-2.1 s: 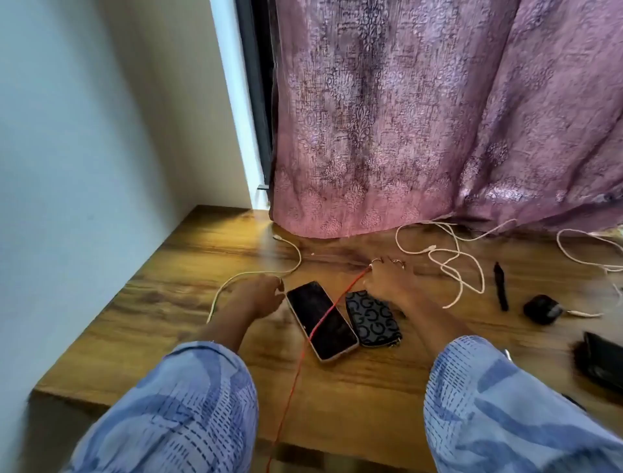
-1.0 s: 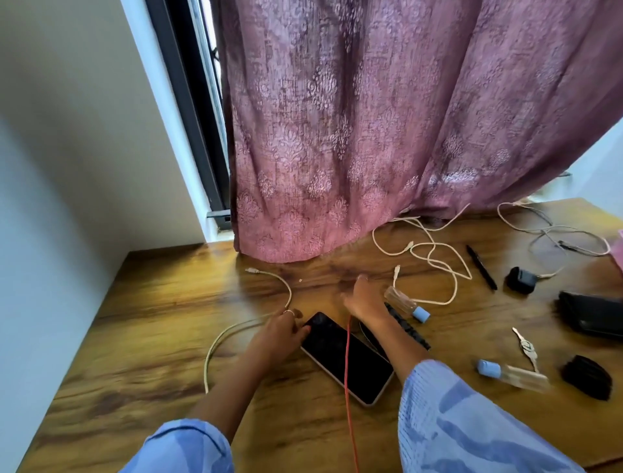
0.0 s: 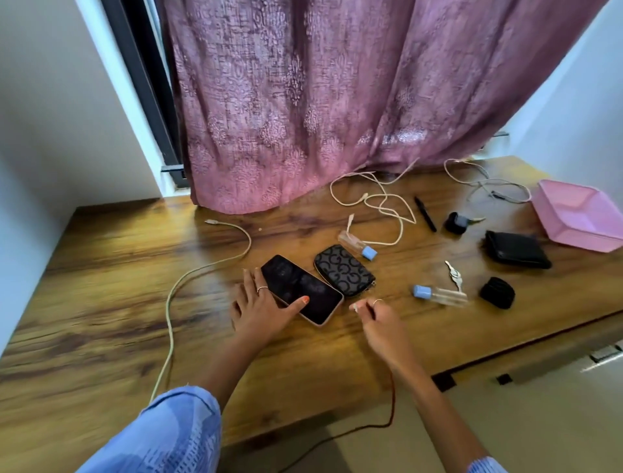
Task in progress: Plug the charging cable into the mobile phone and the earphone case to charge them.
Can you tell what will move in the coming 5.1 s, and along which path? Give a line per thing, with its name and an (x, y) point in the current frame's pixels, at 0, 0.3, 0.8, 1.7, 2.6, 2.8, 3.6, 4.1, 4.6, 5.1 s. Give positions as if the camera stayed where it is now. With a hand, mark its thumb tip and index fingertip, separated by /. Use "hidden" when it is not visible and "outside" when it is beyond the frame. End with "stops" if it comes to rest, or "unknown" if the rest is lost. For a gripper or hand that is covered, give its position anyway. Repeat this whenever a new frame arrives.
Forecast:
red charging cable: (391, 414) (389, 426) (378, 429) (367, 437) (365, 438) (364, 437) (355, 439) stops
left hand: (307, 295)/(254, 265) (305, 298)/(260, 264) (303, 302)/(263, 263) (302, 301)/(267, 261) (300, 301)/(267, 260) stops
right hand: (358, 302)/(349, 307) (349, 322)/(348, 313) (334, 325)/(335, 321) (332, 327)/(332, 324) (330, 328)/(330, 327) (328, 329)/(328, 326) (329, 333)/(330, 324) (323, 342)/(325, 333) stops

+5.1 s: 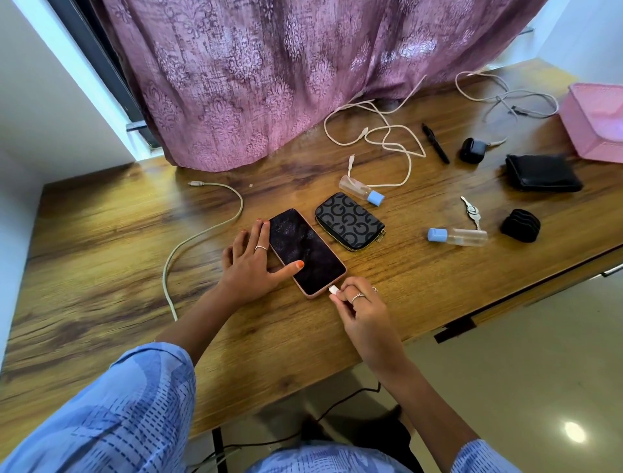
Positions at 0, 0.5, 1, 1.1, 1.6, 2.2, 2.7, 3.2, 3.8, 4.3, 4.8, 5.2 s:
red charging cable: (377, 390) (375, 380) (388, 396) (391, 400) (278, 349) stops
smartphone in pink case: (306, 253) (303, 245) (300, 238) (300, 239) (300, 239) (301, 234) stops
black earphone case: (472, 150) (472, 150) (472, 150) (472, 150) (472, 150) (472, 150) (470, 150) (448, 139) (315, 202) (252, 264) (217, 239) (181, 230)
cream charging cable: (173, 252) (173, 252) (173, 252) (173, 252) (173, 252) (173, 252) (173, 252) (173, 252) (173, 252) (173, 252) (173, 252) (172, 292)
left hand: (300, 263)/(267, 220) (299, 256)/(267, 211) (294, 246)/(266, 205) (294, 245)/(266, 206) (316, 232)/(292, 200) (433, 193)/(411, 166) (447, 192)/(411, 167) (412, 189)/(392, 157) (315, 243)/(283, 187) (252, 288)/(251, 254) (208, 240)/(209, 231) (170, 228)/(173, 224)
right hand: (333, 298)/(336, 291) (322, 292)/(326, 285) (313, 286)/(315, 279) (313, 287)/(313, 280) (348, 256)/(345, 251) (481, 175)/(478, 178) (469, 158)/(467, 145) (449, 142)/(451, 131) (313, 185)/(309, 191) (260, 240)/(248, 254) (234, 210)/(226, 224) (202, 191)/(204, 175)

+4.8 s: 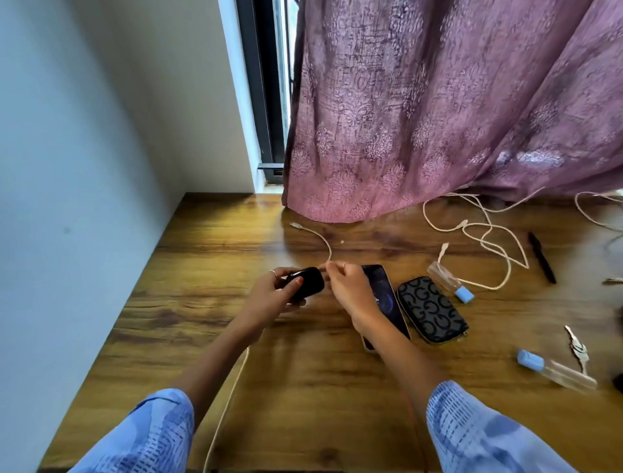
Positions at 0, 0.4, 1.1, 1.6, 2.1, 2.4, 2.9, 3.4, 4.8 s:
black earphone case: (305, 283) (277, 264) (261, 253) (282, 262) (286, 275) (275, 283) (287, 265) (296, 273) (272, 265)
cream charging cable: (247, 351) (247, 310) (236, 319) (226, 364) (303, 377) (300, 384) (285, 404) (278, 412) (259, 352)
left hand: (299, 282)/(302, 274) (271, 261)/(273, 257) (252, 249)/(260, 251) (285, 273)/(281, 246) (290, 256)/(301, 258) (280, 255)/(285, 263) (280, 260)/(293, 245) (287, 263)/(304, 247) (279, 279)/(282, 255)
right hand: (328, 263)/(317, 273) (301, 234)/(306, 221) (310, 246)/(303, 238) (302, 278)/(296, 281) (314, 287)/(307, 294) (314, 296)/(307, 301) (302, 305)/(293, 310) (304, 299)/(296, 305) (285, 272)/(276, 282)

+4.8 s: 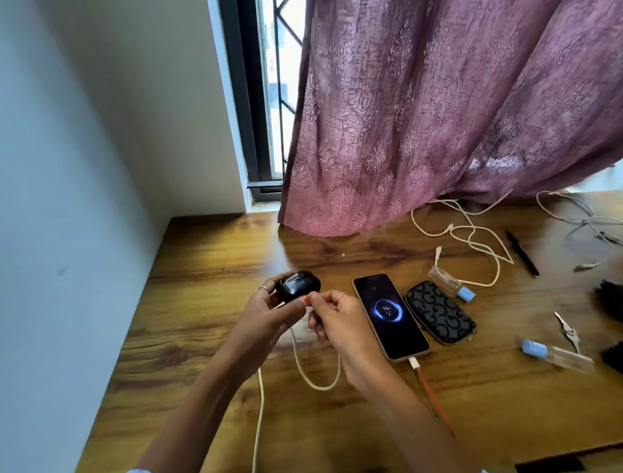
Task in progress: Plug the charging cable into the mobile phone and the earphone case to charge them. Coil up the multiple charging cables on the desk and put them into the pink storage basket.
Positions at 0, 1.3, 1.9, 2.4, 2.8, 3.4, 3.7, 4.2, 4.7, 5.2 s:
black earphone case: (298, 287) (323, 260) (313, 278) (323, 274) (318, 275) stops
cream charging cable: (307, 380) (319, 365) (324, 346) (329, 342) (330, 340) (392, 308) stops
white charging cable: (483, 248) (483, 248) (483, 248) (483, 248) (483, 248) (483, 248) (483, 248) (483, 248) (487, 249) (542, 203)
left hand: (307, 301)/(303, 275) (324, 274)/(326, 254) (315, 292)/(322, 264) (326, 288)/(328, 263) (322, 294)/(323, 262) (346, 269)/(323, 243) (421, 278)/(396, 238) (494, 287)/(466, 259) (478, 285)/(472, 275) (579, 172)/(577, 169)
right hand: (310, 293)/(303, 304) (363, 265)/(361, 260) (446, 311)/(442, 304) (452, 303)/(447, 297) (456, 307)/(452, 300) (500, 362)/(495, 352) (568, 400)/(561, 387) outside outside outside

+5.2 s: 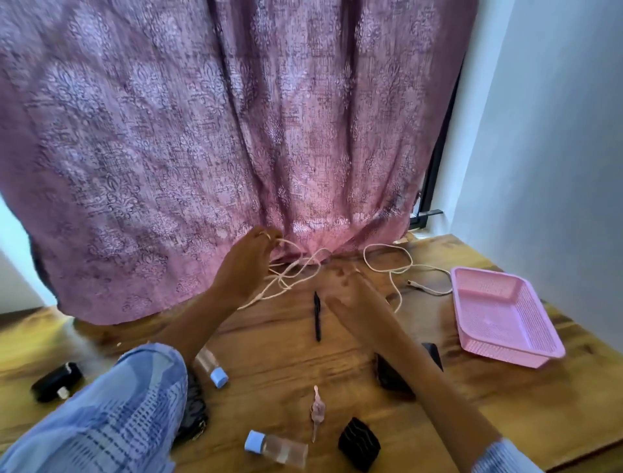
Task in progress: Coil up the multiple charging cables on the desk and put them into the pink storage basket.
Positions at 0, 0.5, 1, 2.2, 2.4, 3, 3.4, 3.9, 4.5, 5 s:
white charging cable: (282, 268) (306, 220) (329, 188) (406, 104) (411, 76) (364, 60) (397, 113) (410, 127) (428, 199) (456, 175)
left hand: (274, 241)/(280, 237) (267, 198)/(272, 220) (290, 103)/(317, 90) (417, 39)/(443, 113) (434, 0)/(494, 36) (392, 35)/(401, 3) (432, 40)/(476, 115) (452, 42)/(487, 32) (452, 159)/(437, 206) (473, 99)/(503, 163)
right hand: (325, 293)/(323, 267) (312, 188)/(300, 195) (327, 176)/(314, 188) (436, 63)/(427, 75) (455, 51)/(425, 79) (386, 136)/(387, 148) (447, 52)/(456, 72) (423, 175)/(408, 199) (445, 173)/(446, 178) (485, 134)/(470, 168)

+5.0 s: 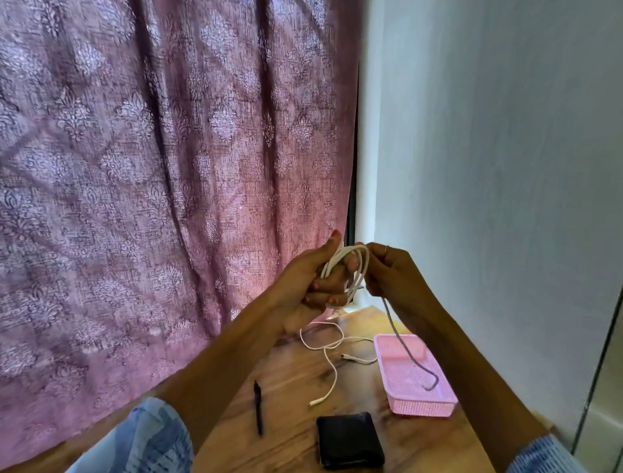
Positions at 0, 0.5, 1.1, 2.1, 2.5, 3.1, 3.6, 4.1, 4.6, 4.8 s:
white charging cable: (349, 268) (326, 258) (392, 310) (408, 310) (416, 321) (432, 349) (453, 373) (430, 363) (386, 362) (391, 386)
left hand: (339, 232)/(358, 269) (351, 255)/(355, 256) (402, 284)/(419, 337) (387, 270)/(406, 297) (396, 277)/(410, 306) (413, 300)/(427, 331) (434, 323)/(446, 351) (407, 313)/(417, 335) (367, 314)/(380, 338) (370, 342)/(382, 366)
right hand: (355, 246)/(350, 267) (333, 313)/(331, 313) (409, 276)/(405, 278) (427, 282)/(408, 291) (440, 324)/(433, 333) (470, 334)/(459, 335) (454, 378)/(438, 368) (453, 370)/(423, 412) (408, 424)/(400, 455) (406, 433)/(410, 455)

